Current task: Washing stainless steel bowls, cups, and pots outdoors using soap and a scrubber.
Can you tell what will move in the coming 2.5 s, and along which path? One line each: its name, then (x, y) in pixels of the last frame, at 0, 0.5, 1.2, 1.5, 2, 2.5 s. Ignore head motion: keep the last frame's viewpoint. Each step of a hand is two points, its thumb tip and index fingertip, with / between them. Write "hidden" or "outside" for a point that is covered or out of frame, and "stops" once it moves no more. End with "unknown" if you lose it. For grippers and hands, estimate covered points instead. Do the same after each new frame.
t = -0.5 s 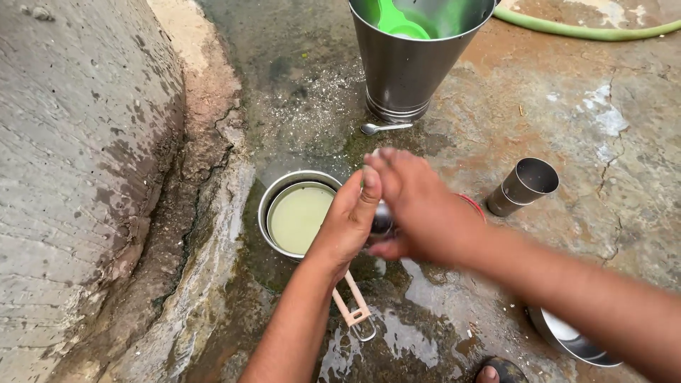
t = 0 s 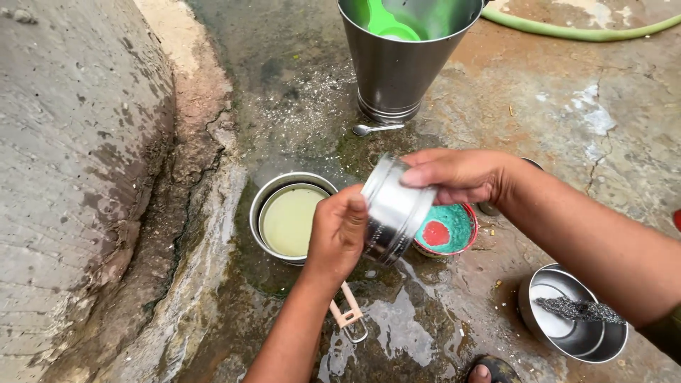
small round steel container: (396, 210) (373, 241) (381, 199) (349, 185) (363, 197) (377, 208)
green scrub pad: hidden hidden (429, 153) (373, 228) (377, 249) (397, 204)
left hand: (358, 201)/(388, 202) (370, 178)/(389, 196) (349, 179)/(370, 182) (298, 173)/(324, 171) (309, 182)/(336, 183) (351, 184)/(379, 204)
right hand: (406, 187)/(389, 194) (379, 266)/(362, 180) (424, 153)/(407, 164) (365, 255)/(375, 186) (361, 276)/(372, 202) (378, 215)/(376, 189)

